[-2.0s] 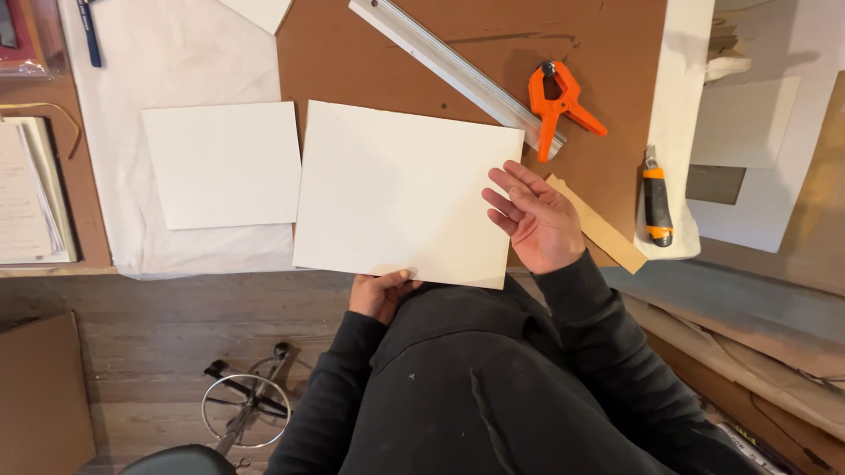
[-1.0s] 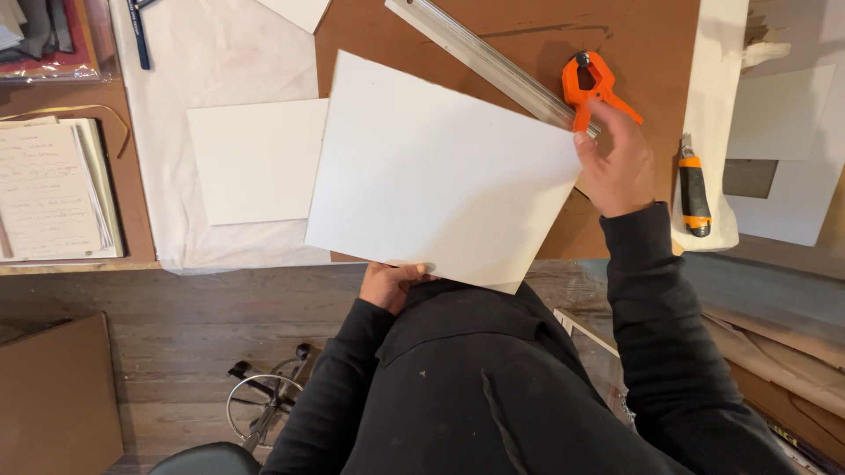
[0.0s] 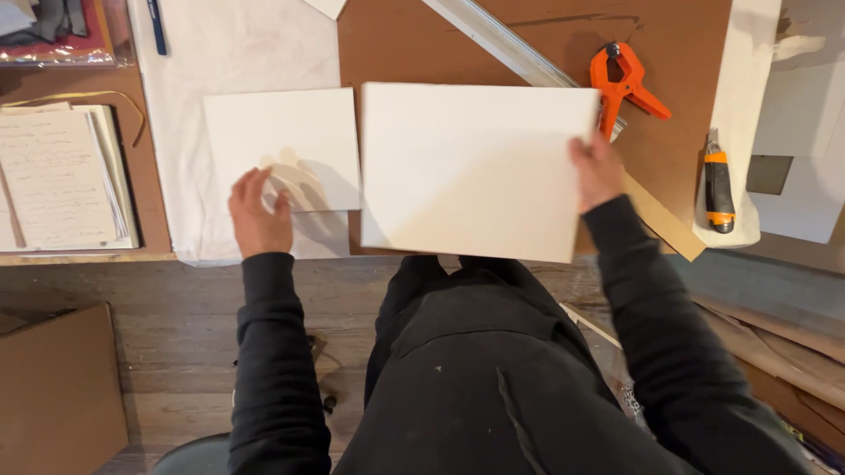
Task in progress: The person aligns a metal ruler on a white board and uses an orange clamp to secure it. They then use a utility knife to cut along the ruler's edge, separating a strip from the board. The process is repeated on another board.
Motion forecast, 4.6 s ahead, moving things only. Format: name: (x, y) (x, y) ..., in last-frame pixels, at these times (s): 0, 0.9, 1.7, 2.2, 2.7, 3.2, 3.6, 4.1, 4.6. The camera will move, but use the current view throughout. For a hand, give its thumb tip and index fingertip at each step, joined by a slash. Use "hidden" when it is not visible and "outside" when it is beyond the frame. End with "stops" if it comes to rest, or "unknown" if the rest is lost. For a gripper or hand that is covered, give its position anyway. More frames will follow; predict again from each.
large white board: (475, 172) (442, 174) (444, 175) (444, 170) (463, 168) stops
metal ruler: (512, 53) (497, 39) (517, 45) (667, 105) (671, 102) (522, 170) (491, 162) (494, 136) (516, 131)
left hand: (277, 194)/(263, 174) (361, 248)/(340, 210) (368, 242)/(350, 206) (376, 238)/(361, 205) (395, 240)/(383, 207) (440, 179)/(434, 151) (448, 203)/(457, 164) (469, 167)/(480, 130) (483, 160)/(495, 113)
right hand: (573, 142)/(571, 129) (560, 112)/(564, 64) (572, 96)/(592, 86) (621, 208)/(666, 205) (624, 192)/(664, 186) (517, 231)/(522, 240) (489, 286)/(482, 288) (487, 255)/(485, 259) (494, 251)/(496, 255)

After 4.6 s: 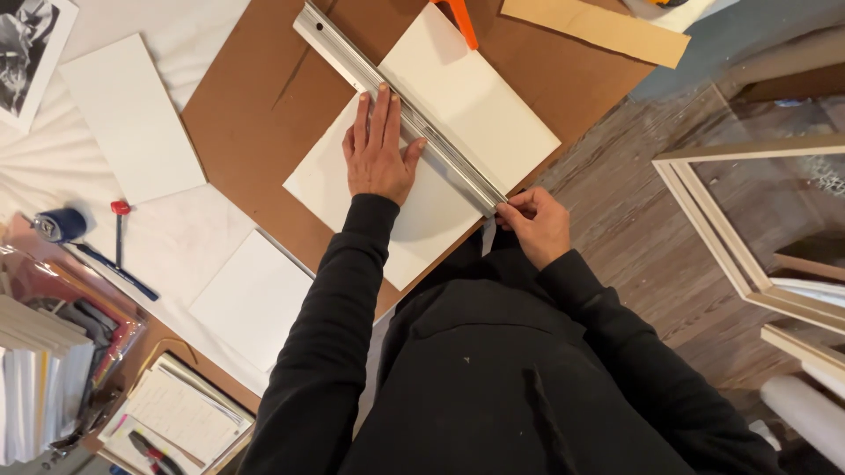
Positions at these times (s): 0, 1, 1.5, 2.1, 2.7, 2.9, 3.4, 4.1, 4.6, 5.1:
metal ruler: (401, 113) (420, 105) (420, 105) (420, 105) (420, 105) (420, 105) (420, 105) (412, 110) stops
left hand: (422, 142)/(393, 98) (384, 130)/(341, 100) (387, 139)/(349, 109) (357, 243)/(311, 220) (350, 194)/(297, 172) (361, 211)/(308, 182) (418, 280)/(405, 254) (417, 279)/(406, 252) (403, 160)/(382, 132) (420, 131)/(398, 95)
right hand: (503, 204)/(509, 204) (535, 184)/(558, 169) (543, 169)/(562, 145) (568, 171)/(566, 148) (571, 158)/(564, 149) (571, 159)/(563, 151) (572, 155)/(566, 148) (516, 188)/(505, 197) (512, 205)/(518, 202) (512, 208)/(518, 203)

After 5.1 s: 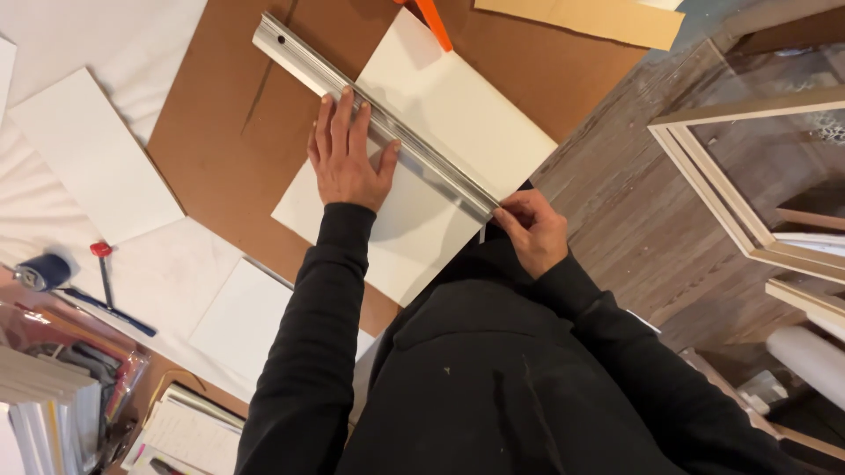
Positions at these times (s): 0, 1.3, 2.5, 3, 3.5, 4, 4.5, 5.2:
metal ruler: (378, 123) (381, 117) (373, 114) (369, 108) (376, 116) (373, 113) (372, 113) (365, 106)
orange spring clamp: (432, 18) (432, 18) (473, 26) (537, 271) (516, 239) (488, 208) (486, 210) (480, 230)
left hand: (394, 140)/(366, 105) (401, 142)/(366, 105) (447, 162)/(363, 97) (448, 158)/(365, 94) (449, 153)/(365, 90) (448, 155)/(364, 90) (447, 154)/(363, 89) (426, 149)/(353, 87)
right hand: (500, 209)/(506, 203) (498, 210)/(507, 207) (479, 69)/(480, 54) (543, 305)/(534, 265) (527, 259)/(540, 237) (503, 232)/(520, 213) (500, 233)/(516, 214) (602, 23)/outside

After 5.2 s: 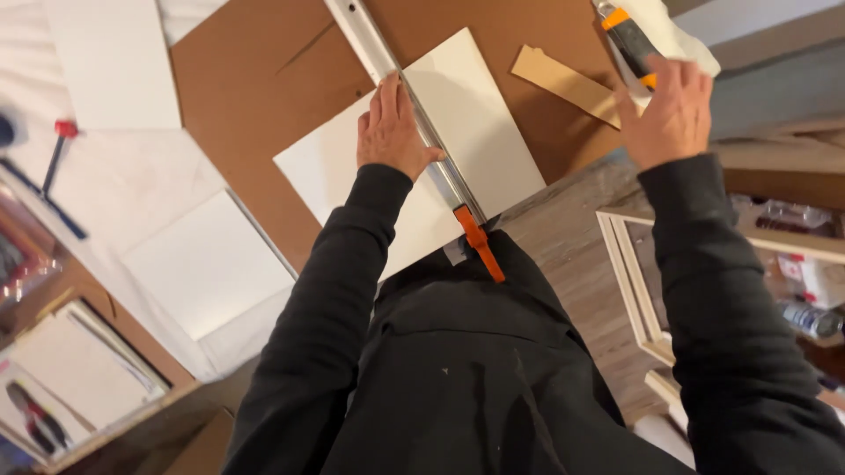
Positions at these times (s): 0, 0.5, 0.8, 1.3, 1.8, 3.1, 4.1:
metal ruler: (408, 106) (405, 124) (409, 126) (408, 118) (408, 119) (416, 118) (408, 116)
black and orange utility knife: (632, 45) (640, 26) (533, 124) (426, 106) (420, 115) (535, 265) (423, 108)
left hand: (444, 162)/(397, 85) (427, 154)/(381, 69) (434, 149)/(387, 67) (436, 143)/(386, 65) (433, 132)/(386, 60) (436, 143)/(384, 61) (435, 147)/(382, 60)
right hand: (621, 106)/(649, 73) (634, 62)/(654, 39) (535, 136)/(538, 126) (437, 131)/(430, 94) (434, 134)/(421, 99) (542, 284)/(538, 252) (438, 133)/(430, 97)

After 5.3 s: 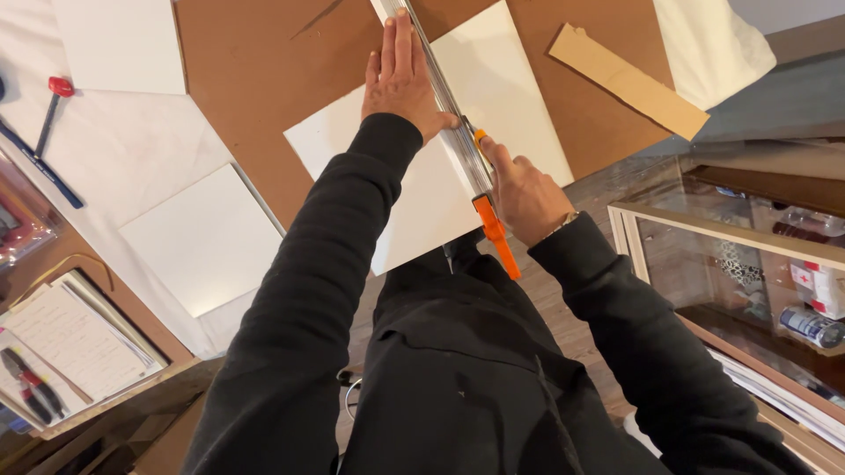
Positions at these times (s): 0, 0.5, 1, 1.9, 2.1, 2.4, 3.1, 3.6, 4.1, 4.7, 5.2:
black and orange utility knife: (486, 148) (501, 183) (512, 203) (537, 256) (553, 269) (532, 204) (452, 72) (448, 77) (535, 260) (477, 113) (447, 75)
right hand: (495, 178)/(491, 141) (511, 211)/(509, 177) (524, 233)/(520, 194) (556, 286)/(544, 247) (564, 296)/(557, 265) (539, 226)/(537, 193) (461, 102)/(458, 63) (458, 118)/(457, 80) (553, 279)/(537, 244) (487, 142)/(484, 104) (454, 102)/(452, 65)

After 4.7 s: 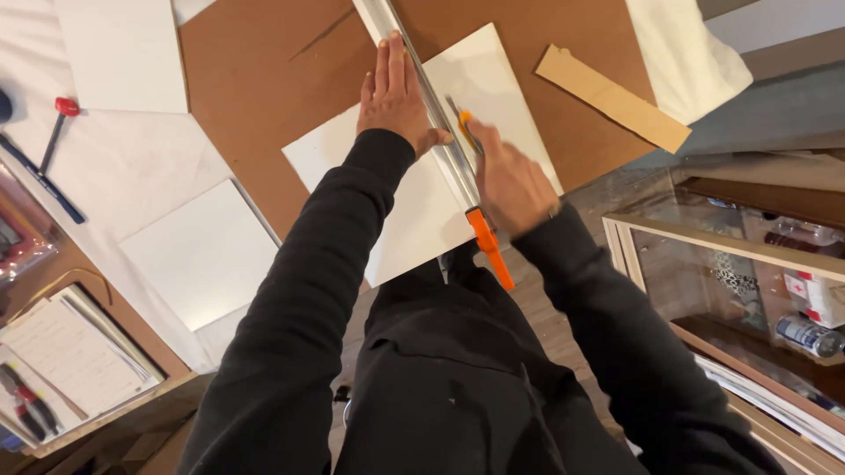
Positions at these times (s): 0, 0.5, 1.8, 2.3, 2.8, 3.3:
black and orange utility knife: (470, 133) (441, 97) (482, 151) (440, 92) (452, 114) (537, 286)
right hand: (480, 161)/(476, 124) (449, 122)/(447, 88) (491, 175)/(487, 140) (449, 117)/(446, 85) (463, 148)/(457, 111) (556, 312)/(540, 279)

